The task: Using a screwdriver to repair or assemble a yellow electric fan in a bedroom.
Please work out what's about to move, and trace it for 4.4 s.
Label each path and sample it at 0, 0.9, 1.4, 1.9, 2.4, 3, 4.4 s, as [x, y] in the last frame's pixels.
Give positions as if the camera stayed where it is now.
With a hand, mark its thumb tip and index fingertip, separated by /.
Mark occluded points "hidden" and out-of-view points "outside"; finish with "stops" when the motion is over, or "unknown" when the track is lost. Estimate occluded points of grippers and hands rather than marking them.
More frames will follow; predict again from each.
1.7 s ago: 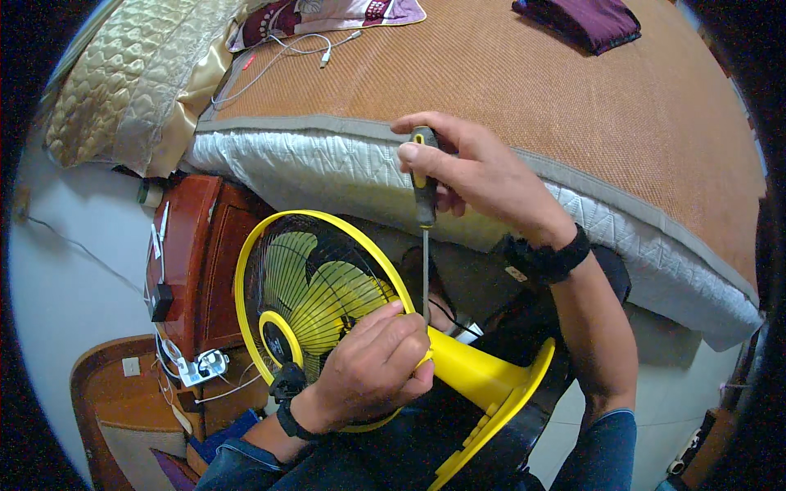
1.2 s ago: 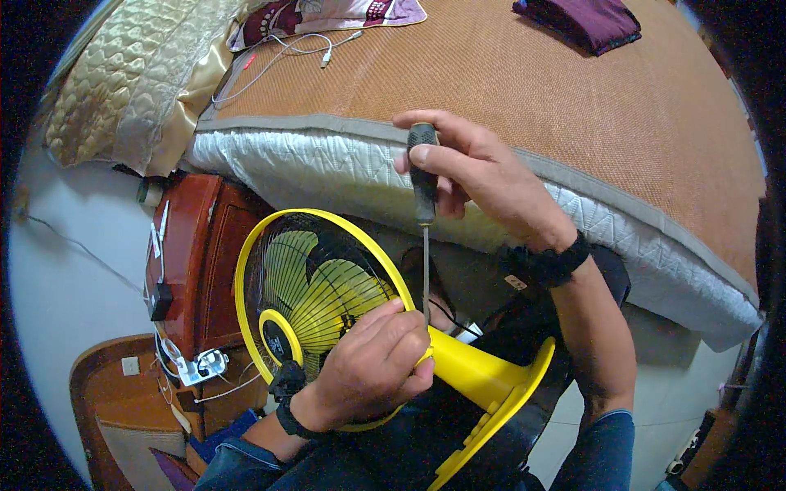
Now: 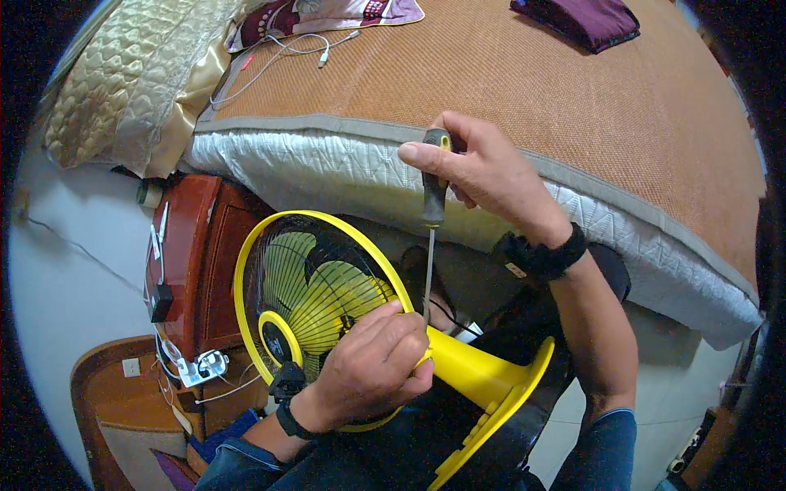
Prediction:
grey and yellow screwdriver: [432, 216] [439, 216] [484, 200] [502, 221] [490, 227] [471, 217] [438, 216]
right hand: [411, 152]/[417, 154] [417, 154]/[419, 153] [480, 124]/[481, 140] [508, 146]/[502, 157] [504, 153]/[500, 164] [474, 143]/[471, 158] [438, 144]/[422, 146]

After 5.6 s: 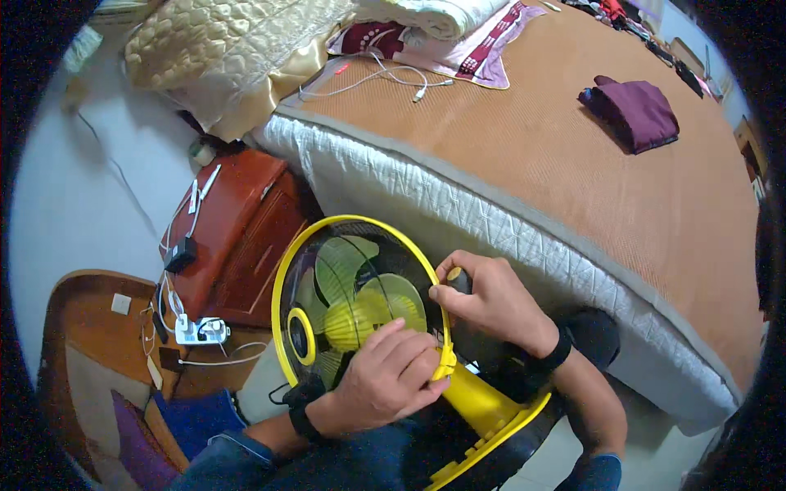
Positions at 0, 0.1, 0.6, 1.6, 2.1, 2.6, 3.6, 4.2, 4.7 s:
grey and yellow screwdriver: [458, 281] [458, 284] [461, 283] [476, 284] [473, 284] [470, 286] [536, 248] [541, 257] [545, 270]
yellow plastic fan guard ring: [361, 317] [357, 319] [352, 321] [357, 327] [354, 329] [346, 331] [384, 243] [401, 221] [401, 222]
black wire front fan grille: [302, 336] [294, 338] [292, 333] [296, 339] [297, 330] hidden hidden [227, 269] [223, 202]
yellow electric fan body: [452, 381] [453, 383] [420, 353] [406, 344] [403, 342] [400, 339] [407, 346] stops
left hand: [443, 384]/[438, 361] [439, 382]/[433, 355] [328, 339]/[307, 309] [309, 319]/[290, 298] [286, 307]/[296, 295] [288, 320]/[309, 317] [297, 332]/[298, 319] [175, 286]/[181, 285] [198, 232]/[200, 230]
right hand: [435, 295]/[442, 287] [436, 293]/[444, 281] [442, 293]/[449, 277] [454, 294]/[458, 286] [449, 295]/[452, 284] [446, 297]/[447, 289] [513, 241]/[508, 239] [533, 217]/[525, 217] [543, 228]/[534, 227]

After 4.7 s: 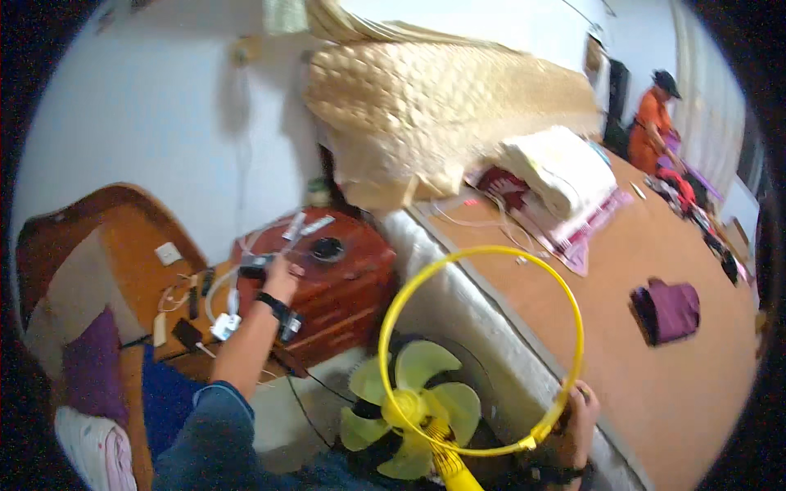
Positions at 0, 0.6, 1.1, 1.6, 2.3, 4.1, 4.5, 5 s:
grey and yellow screwdriver: [565, 417] [559, 419] [555, 414] [559, 386] [607, 431] [540, 393] stops
yellow plastic fan guard ring: [481, 351] [503, 348] [498, 349] [500, 346] [464, 334] [495, 349] stops
black wire front fan grille: [327, 249] [336, 245] [374, 257] stops
left hand: [290, 257]/[293, 256] [291, 275]/[288, 262] [453, 409]/[470, 377] [493, 437]/[502, 415] [441, 438]/[445, 417] [465, 434]/[468, 400] [450, 434]/[470, 395] [453, 424]/[477, 399]
right hand: [576, 389]/[569, 386] [572, 382]/[564, 381] [562, 375]/[557, 374] [545, 372]/[544, 374] [675, 404]/[665, 400] [516, 386]/[514, 388] [521, 382]/[518, 386] [526, 379]/[521, 385]

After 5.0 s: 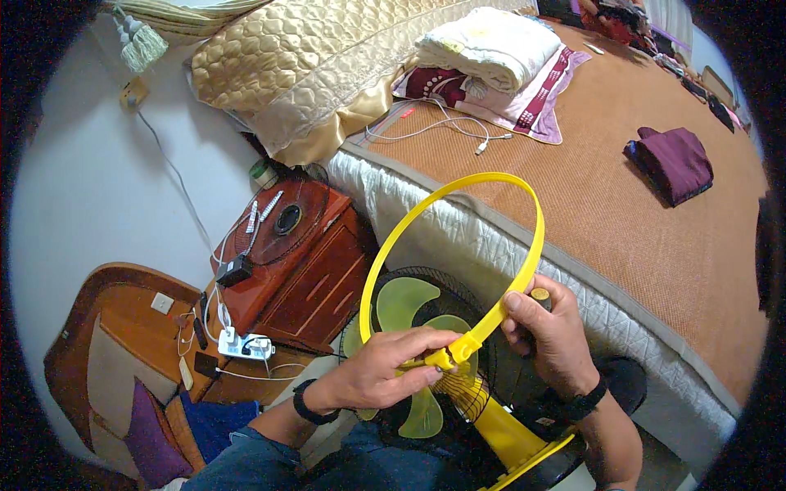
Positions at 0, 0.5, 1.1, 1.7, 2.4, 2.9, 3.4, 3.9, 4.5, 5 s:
grey and yellow screwdriver: [539, 302] [541, 301] [539, 303] [540, 326] [530, 327] [525, 323] [532, 317] [614, 320] [600, 294] [600, 296]
yellow plastic fan guard ring: [452, 273] [452, 271] [455, 270] [466, 265] [473, 265] [468, 260] [474, 256] [467, 250] [462, 256] [463, 259]
left hand: [438, 373]/[458, 334] [441, 378]/[453, 349] [438, 374]/[443, 350] [434, 369]/[441, 347] [431, 367]/[437, 339] [436, 371]/[450, 338] [448, 366]/[473, 341] [448, 358]/[464, 337] [444, 367]/[462, 345] [447, 368]/[461, 346]
right hand: [507, 295]/[507, 302] [509, 296]/[509, 304] [507, 296]/[509, 301] [498, 315]/[500, 315] [487, 331]/[483, 329] [484, 329]/[482, 329] [494, 318]/[489, 320] [682, 255]/[664, 247] [682, 237]/[666, 233] [682, 239]/[666, 237]

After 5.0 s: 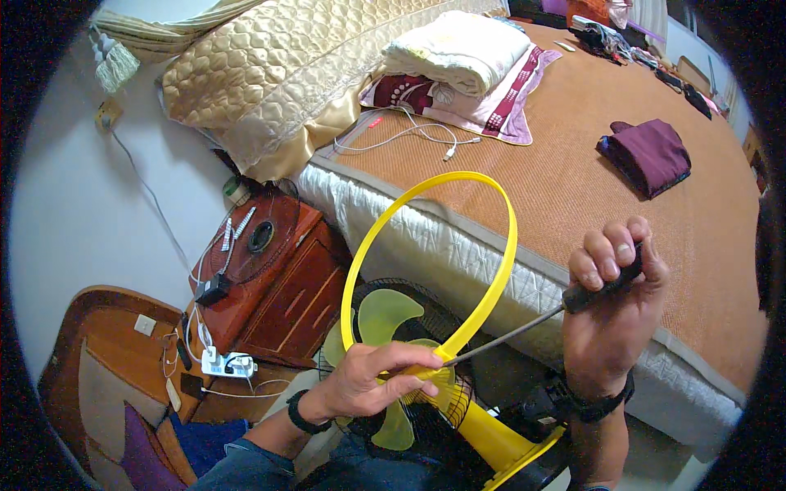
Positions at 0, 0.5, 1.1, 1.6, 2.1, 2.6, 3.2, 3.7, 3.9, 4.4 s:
grey and yellow screwdriver: [572, 301] [571, 301] [570, 300] [573, 301] [560, 296] [544, 297] [535, 295] [531, 297] [535, 292] [532, 298]
yellow plastic fan guard ring: [430, 270] [428, 271] [429, 272] [429, 273] [426, 271] [421, 273] [412, 273] [411, 274] hidden hidden
left hand: [421, 380]/[433, 357] [421, 381]/[434, 358] [422, 380]/[435, 359] [424, 385]/[436, 359] [418, 383]/[430, 358] [412, 379]/[422, 359] [401, 375]/[413, 358] [400, 373]/[413, 355] unknown
right hand: [658, 236]/[641, 236] [656, 238]/[641, 237] [655, 238]/[640, 236] [658, 241]/[644, 236] [631, 236]/[620, 191] [596, 246]/[589, 206] [559, 256]/[566, 230] [559, 268]/[566, 227] [557, 256]/[566, 229] [555, 271]/[565, 239]

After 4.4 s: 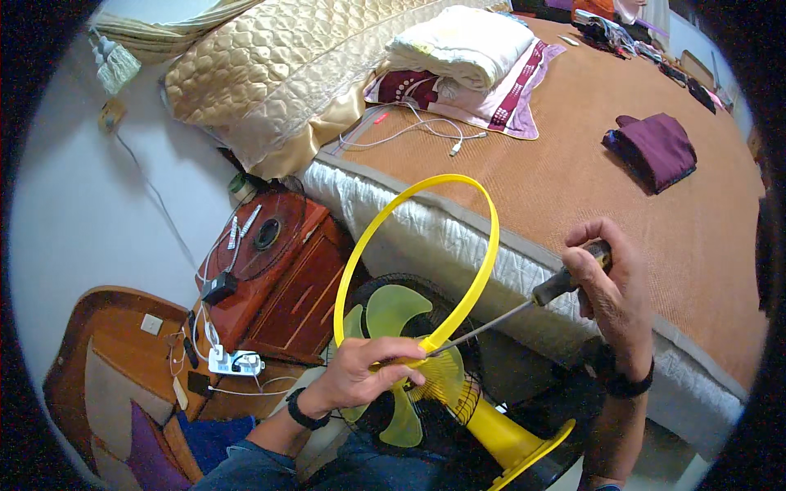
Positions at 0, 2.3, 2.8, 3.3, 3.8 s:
yellow plastic fan guard ring: hidden [407, 296] [432, 304] [426, 313] [403, 349]
right hand: [566, 267]/[575, 235] [633, 408]/[626, 411] [503, 321]/[500, 332] [515, 323]/[510, 330] [500, 345]/[499, 356]

